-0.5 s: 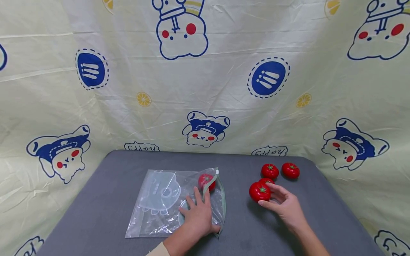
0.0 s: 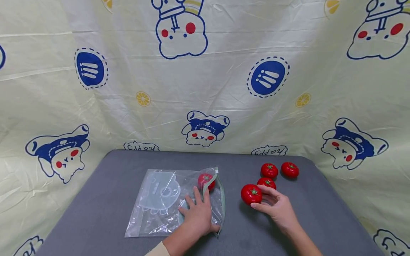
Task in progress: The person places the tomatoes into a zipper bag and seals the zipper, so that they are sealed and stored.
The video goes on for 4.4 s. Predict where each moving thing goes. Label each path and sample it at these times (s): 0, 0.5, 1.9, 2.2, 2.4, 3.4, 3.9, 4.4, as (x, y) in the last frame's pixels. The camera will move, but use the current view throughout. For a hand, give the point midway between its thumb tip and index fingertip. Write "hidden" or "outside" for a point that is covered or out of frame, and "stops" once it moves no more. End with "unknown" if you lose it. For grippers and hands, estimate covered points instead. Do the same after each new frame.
red tomato: (251, 194) (244, 195) (230, 195) (228, 195) (227, 194) (222, 194) (220, 193) (217, 190)
right hand: (261, 191) (254, 192) (240, 192) (238, 191) (237, 191) (231, 192) (230, 191) (227, 189)

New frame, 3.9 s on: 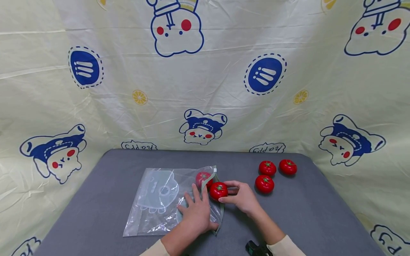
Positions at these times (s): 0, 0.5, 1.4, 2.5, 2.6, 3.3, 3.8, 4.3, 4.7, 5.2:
red tomato: (218, 191) (215, 188) (211, 185) (207, 181) stops
red tomato: (204, 181) (200, 178) (196, 177) (190, 177) stops
right hand: (228, 189) (225, 187) (222, 184) (220, 183) (220, 183) (220, 182) (222, 182) (230, 179) (239, 179) (250, 177)

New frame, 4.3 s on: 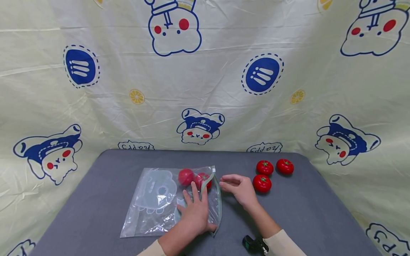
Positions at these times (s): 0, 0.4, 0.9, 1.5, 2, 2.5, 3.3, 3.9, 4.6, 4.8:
right hand: (228, 179) (237, 179) (248, 177) (258, 176) (267, 174) (269, 175) (267, 177) stops

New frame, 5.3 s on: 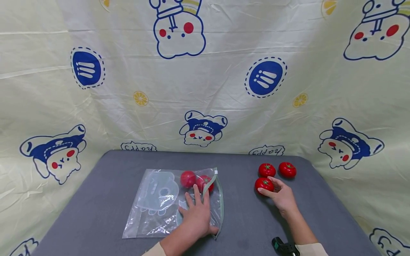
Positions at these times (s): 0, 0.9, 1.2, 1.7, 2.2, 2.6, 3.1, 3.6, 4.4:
red tomato: (265, 186) (262, 188) (261, 190) (256, 192) (252, 194) (249, 192) (244, 192) (240, 192) (231, 193)
right hand: (269, 181) (267, 184) (265, 184) (261, 187) (257, 188) (254, 188) (250, 188) (246, 188) (238, 189)

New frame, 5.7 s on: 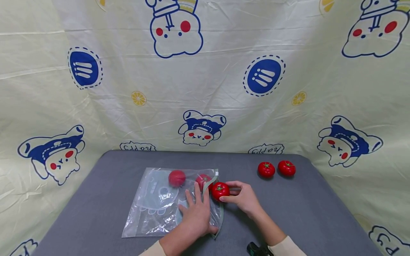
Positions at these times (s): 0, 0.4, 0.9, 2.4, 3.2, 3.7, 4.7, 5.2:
red tomato: (204, 183) (202, 181) (199, 180) (192, 178) (188, 177) stops
red tomato: (220, 192) (218, 190) (215, 189) (209, 187) (205, 186) stops
right hand: (229, 189) (228, 188) (225, 187) (221, 187) (220, 186) (226, 184) (260, 171) (281, 164)

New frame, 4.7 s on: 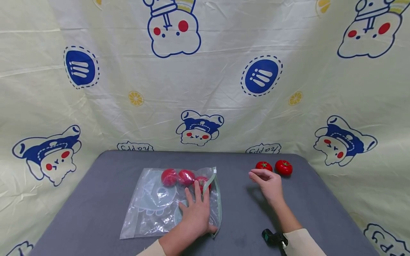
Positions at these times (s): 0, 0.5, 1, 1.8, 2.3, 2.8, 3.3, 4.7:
right hand: (258, 170) (279, 163) (288, 159) (290, 161) (290, 163) (291, 164) stops

